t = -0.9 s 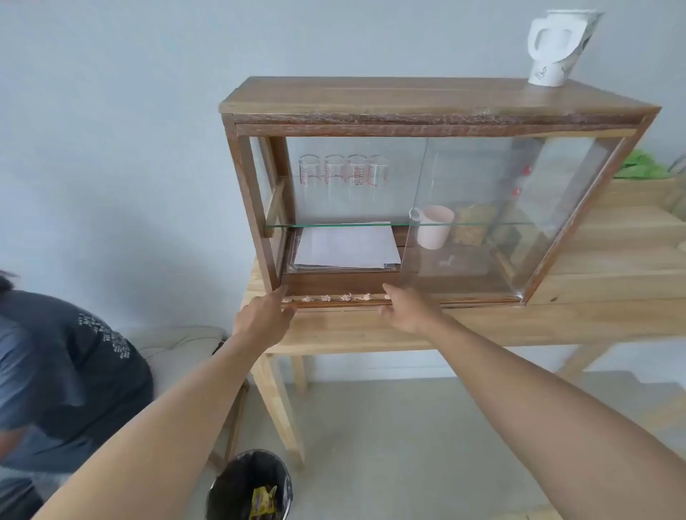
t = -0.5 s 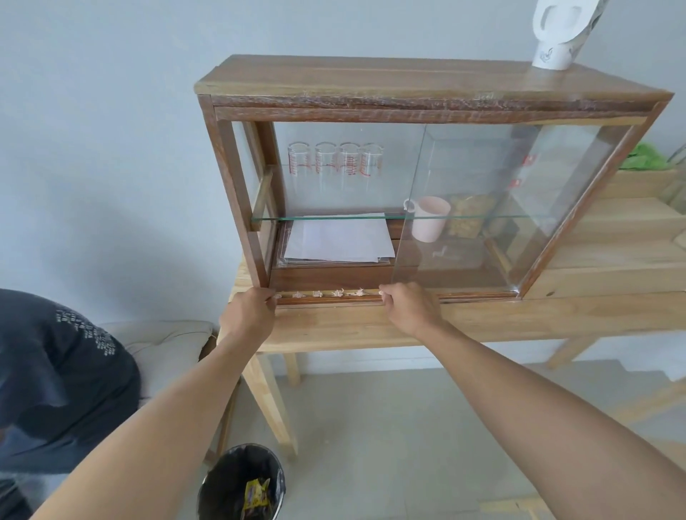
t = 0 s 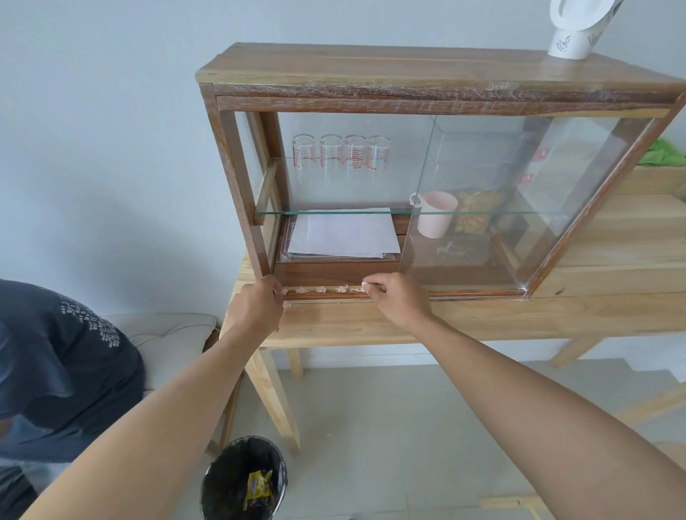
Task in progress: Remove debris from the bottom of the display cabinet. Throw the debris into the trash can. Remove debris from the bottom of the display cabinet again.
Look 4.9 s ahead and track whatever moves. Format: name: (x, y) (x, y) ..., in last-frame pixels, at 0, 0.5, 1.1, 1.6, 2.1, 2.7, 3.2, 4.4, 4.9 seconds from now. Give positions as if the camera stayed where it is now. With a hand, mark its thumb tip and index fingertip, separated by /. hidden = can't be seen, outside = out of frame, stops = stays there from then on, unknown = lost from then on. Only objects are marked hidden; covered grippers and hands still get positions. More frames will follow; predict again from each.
small white paper scrap: (284, 291) (281, 295) (262, 373) (233, 481) hidden hidden hidden hidden hidden
small white paper scrap: (363, 286) (368, 285) (325, 367) (271, 472) hidden hidden hidden hidden hidden
small white paper scrap: (342, 288) (342, 288) (342, 288) (342, 288) (342, 288) (342, 288) (342, 288) (352, 289) (344, 320)
left hand: (270, 290)/(277, 294) (278, 293)/(286, 294) (259, 372)/(261, 375) (228, 483)/(231, 483) (226, 504)/(219, 490) (193, 407)/(179, 383) (253, 299)/(246, 276) (315, 284)/(313, 287) (309, 297)/(307, 298)
right hand: (367, 284)/(363, 284) (374, 283)/(377, 287) (325, 370)/(330, 373) (277, 476)/(279, 479) (259, 495)/(261, 464) (252, 409)/(260, 380) (322, 307)/(325, 296) (356, 294)/(354, 297) (346, 324)/(348, 327)

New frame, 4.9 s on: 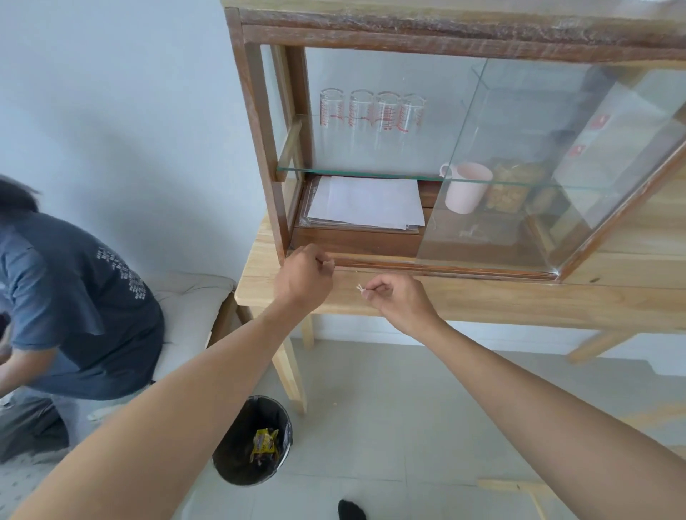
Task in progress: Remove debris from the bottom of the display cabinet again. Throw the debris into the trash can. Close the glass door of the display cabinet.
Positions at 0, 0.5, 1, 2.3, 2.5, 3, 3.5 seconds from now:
pair of small white paper scraps: (327, 264) (246, 383) (233, 431) hidden hidden hidden hidden
small white paper scrap: (361, 288) (274, 378) (260, 423) hidden hidden hidden hidden
sliding glass cabinet door: (527, 172) (527, 172) (527, 172) (527, 172) (527, 172) (519, 176) (420, 174)
left hand: (327, 262)/(325, 263) (247, 381)/(246, 386) (230, 430)/(232, 432) (237, 296)/(206, 252) (284, 267)/(254, 225) (305, 231)/(280, 203) (297, 240)/(275, 206)
right hand: (363, 293)/(365, 296) (275, 383)/(276, 382) (265, 422)/(263, 424) (337, 284)/(339, 273) (422, 257)/(416, 256) (501, 225)/(493, 164) (401, 210)/(378, 151)

